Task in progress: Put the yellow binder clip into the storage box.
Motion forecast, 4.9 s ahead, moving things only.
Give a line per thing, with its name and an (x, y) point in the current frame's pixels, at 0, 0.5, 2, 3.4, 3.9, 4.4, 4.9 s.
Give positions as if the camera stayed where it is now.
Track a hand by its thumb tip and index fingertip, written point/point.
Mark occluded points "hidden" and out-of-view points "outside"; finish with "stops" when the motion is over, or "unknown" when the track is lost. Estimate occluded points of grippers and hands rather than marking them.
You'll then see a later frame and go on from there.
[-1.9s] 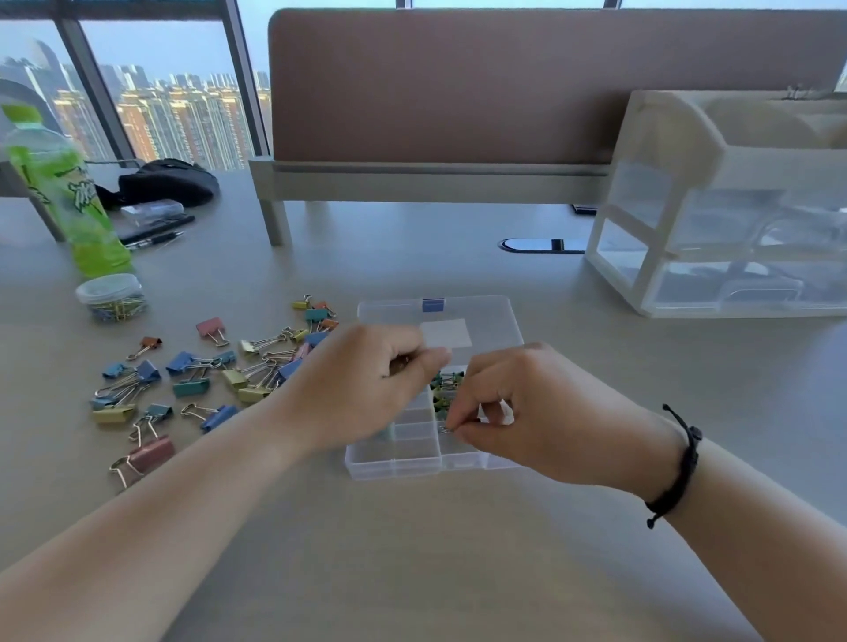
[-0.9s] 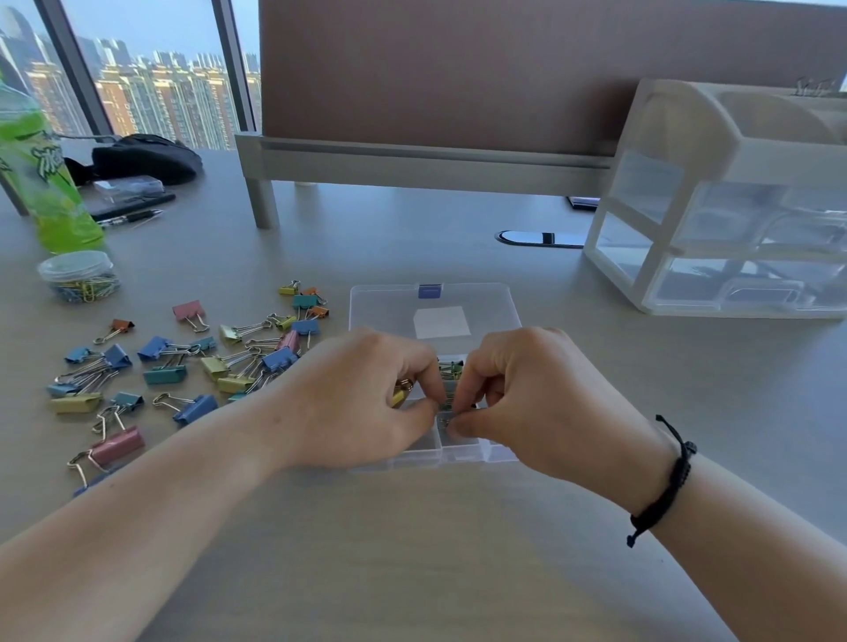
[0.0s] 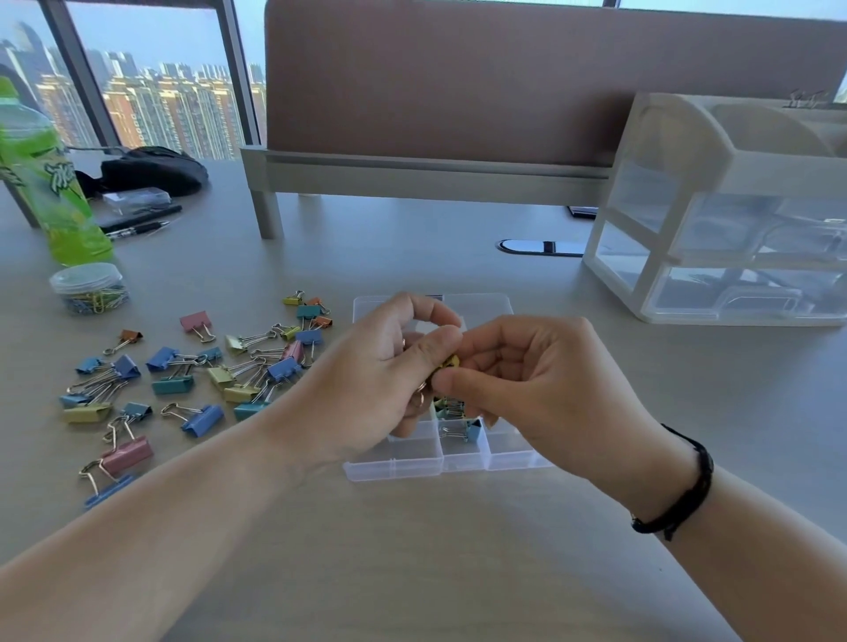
small yellow binder clip: (451, 361) (472, 326) (445, 419) (445, 453) (442, 450) stops
left hand: (452, 331)/(460, 331) (430, 306)/(411, 356) (457, 435)/(446, 430) (454, 443)/(448, 439) (445, 424)/(448, 421) (401, 348)/(421, 349) (429, 317)/(455, 302)
right hand: (438, 383)/(446, 369) (476, 341)/(470, 336) (454, 430)/(442, 424) (454, 443)/(445, 440) (438, 447)/(448, 416) (459, 381)/(454, 369) (452, 348)/(486, 322)

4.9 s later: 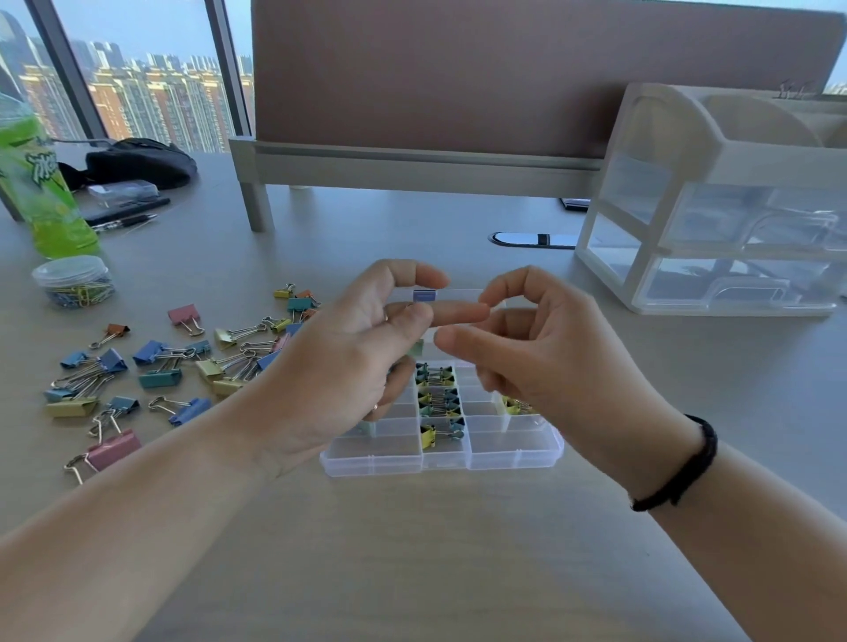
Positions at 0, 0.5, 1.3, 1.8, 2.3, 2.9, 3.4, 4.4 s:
small green binder clip: (416, 348) (442, 374) (442, 438) (458, 438) (458, 438) hidden hidden hidden
small blue binder clip: hidden hidden hidden hidden (420, 380) (442, 435) hidden hidden
left hand: (417, 306)/(444, 291) (440, 343)/(462, 324) (437, 428)/(444, 431) (430, 312)/(436, 338) (441, 312)/(447, 319) (448, 432)/(452, 424) (448, 432)/(460, 440) (444, 421)/(456, 428)
right hand: (440, 337)/(475, 311) (449, 373)/(456, 341) (452, 436)/(434, 446) (451, 377)/(440, 375) (439, 368)/(436, 361) (460, 439)/(455, 445) (463, 443)/(443, 457) (478, 433)/(452, 449)

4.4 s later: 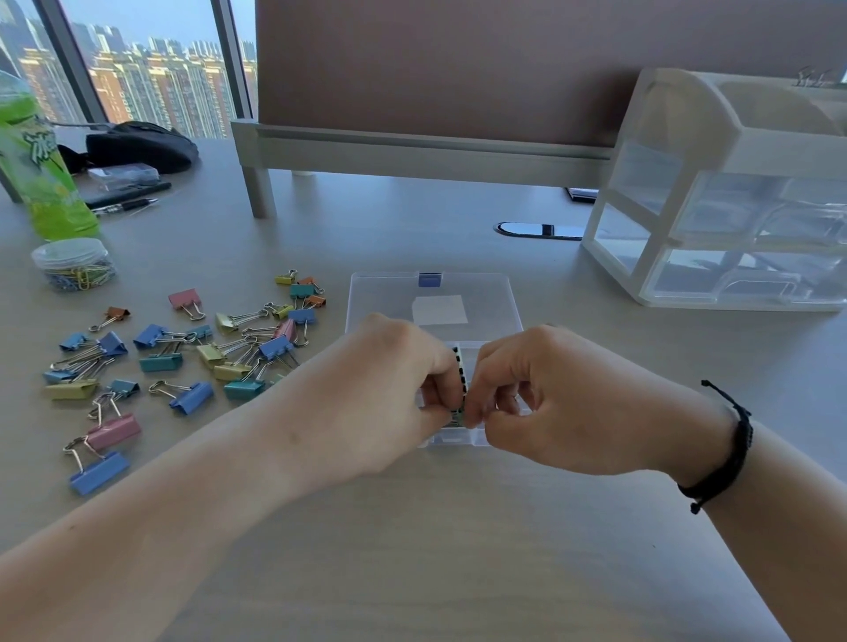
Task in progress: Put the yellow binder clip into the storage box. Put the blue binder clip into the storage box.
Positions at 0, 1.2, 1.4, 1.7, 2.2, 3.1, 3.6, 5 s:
small green binder clip: hidden hidden (433, 366) (459, 341) (459, 404) (455, 424) (465, 419) hidden
small blue binder clip: (200, 332) (200, 332) (200, 332) (200, 332) (200, 332) (200, 332) (200, 332) (181, 337)
left hand: (449, 409)/(461, 417) (377, 390)/(401, 327) (419, 401)/(442, 347) (467, 377)/(460, 343) (424, 368)/(450, 370) (449, 439)/(449, 437) (447, 439)/(447, 432) (79, 339)/(110, 321)
right hand: (484, 422)/(457, 437) (465, 391)/(461, 378) (424, 403)/(437, 363) (449, 363)/(459, 351) (458, 408)/(457, 406) (461, 435)/(450, 436) (459, 441)/(451, 410) (212, 319)/(186, 337)

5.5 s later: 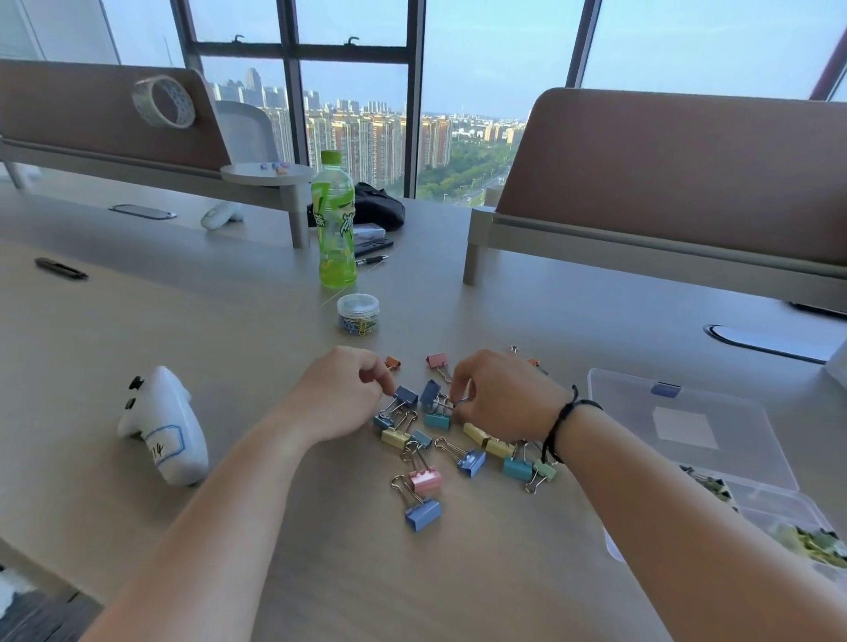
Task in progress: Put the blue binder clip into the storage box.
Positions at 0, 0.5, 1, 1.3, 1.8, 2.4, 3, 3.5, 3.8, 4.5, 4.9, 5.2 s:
clear plastic storage box: (712, 474) (712, 474) (712, 474) (712, 474) (712, 474) (712, 474) (712, 474) (712, 474) (712, 474) (712, 474) (735, 498) (746, 502)
small orange binder clip: (393, 363) (393, 363) (393, 363) (393, 363) hidden hidden hidden hidden (592, 367) (814, 532) (788, 531) (796, 529)
small blue binder clip: hidden (364, 390) (367, 397) (369, 394) (373, 387) (378, 378) (362, 392) (358, 385) (374, 406) hidden hidden hidden
small blue binder clip: (421, 438) (421, 438) (421, 438) (434, 436) (441, 441) (449, 446) hidden hidden hidden hidden hidden hidden
left hand: (368, 385)/(393, 395) (388, 405)/(389, 405) (400, 419)/(392, 414) (390, 410)/(383, 397) (394, 385)/(420, 374) (386, 362)/(396, 359) (371, 347)/(391, 368) (359, 332)/(396, 353) (395, 345)/(392, 364) (752, 476)/(730, 473) (771, 495)/(737, 479) (787, 505)/(750, 476)
right hand: (455, 402)/(450, 400) (450, 407)/(465, 405) (442, 378)/(447, 371) (435, 435)/(410, 421) (448, 385)/(447, 389) (441, 453)/(432, 442) (397, 327)/(397, 318) (415, 366)/(402, 371) (586, 379)/(581, 362) (794, 515)/(779, 515) (779, 514)/(752, 520) (743, 520)/(755, 503)

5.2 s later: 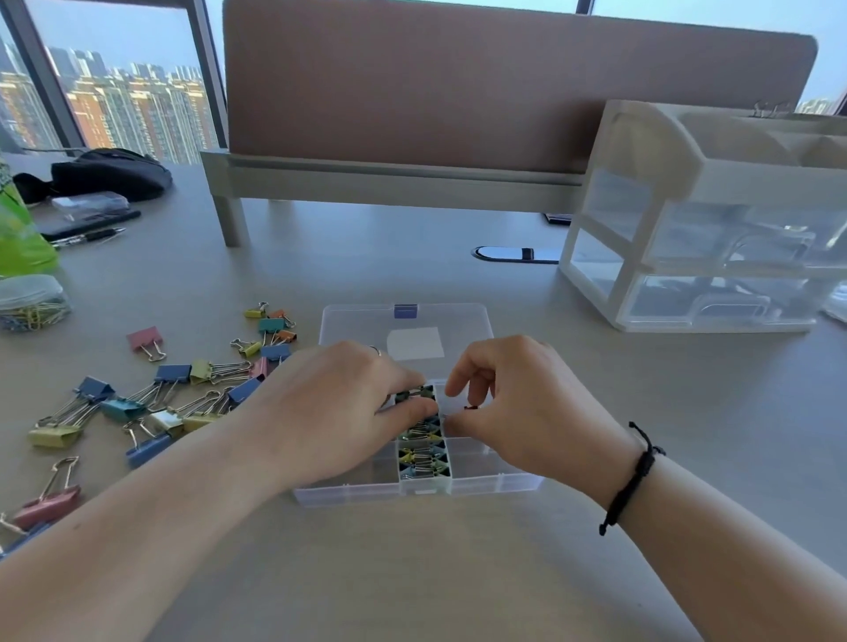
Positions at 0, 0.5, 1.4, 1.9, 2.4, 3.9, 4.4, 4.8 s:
clear plastic storage box: (418, 401) (408, 440) (408, 440) (408, 440) (408, 440) (404, 447) (419, 424) (419, 424)
small orange binder clip: (470, 412) (475, 444) stops
small blue binder clip: hidden hidden (382, 403) hidden hidden hidden (391, 362) (414, 353)
small blue binder clip: hidden hidden hidden hidden (451, 432) (448, 441) (455, 449) (455, 449)
left hand: (444, 392)/(446, 373) (408, 347)/(437, 353) (401, 389)/(448, 366) (452, 374)/(446, 415) (444, 396)/(440, 408) (440, 407)/(439, 422) (394, 375)/(421, 363) (428, 361)/(440, 345)
right hand: (440, 418)/(448, 398) (453, 371)/(446, 359) (425, 396)/(405, 356) (454, 395)/(466, 405) (464, 431)/(450, 427) (436, 458)/(439, 441) (453, 427)/(449, 409) (462, 406)/(457, 398)

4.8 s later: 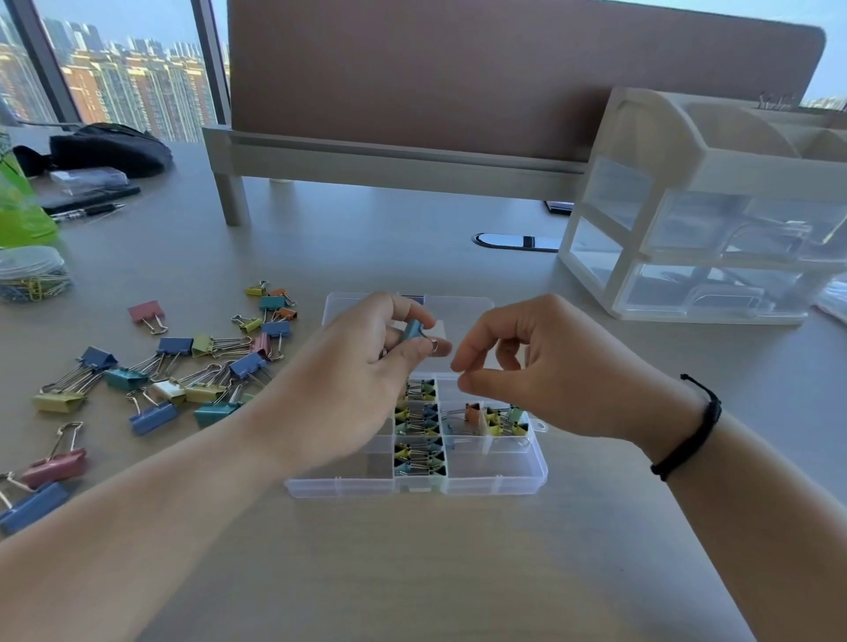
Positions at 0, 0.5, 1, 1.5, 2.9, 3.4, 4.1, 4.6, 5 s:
small blue binder clip: (413, 330) (447, 342) (483, 354) (491, 386) (480, 364) (445, 413) (447, 417) stops
left hand: (427, 337)/(438, 323) (469, 357)/(455, 390) (467, 420)/(473, 416) (480, 425)/(474, 411) (465, 428)/(465, 399) (446, 414)/(446, 387) (439, 400)/(440, 408) (444, 395)/(461, 397) (449, 395)/(465, 390)
right hand: (458, 382)/(453, 374) (437, 381)/(438, 359) (477, 366)/(459, 362) (466, 411)/(470, 409) (466, 376)/(467, 357) (450, 412)/(431, 411) (449, 396)/(428, 407) (449, 395)/(435, 402) (450, 397)/(438, 396)

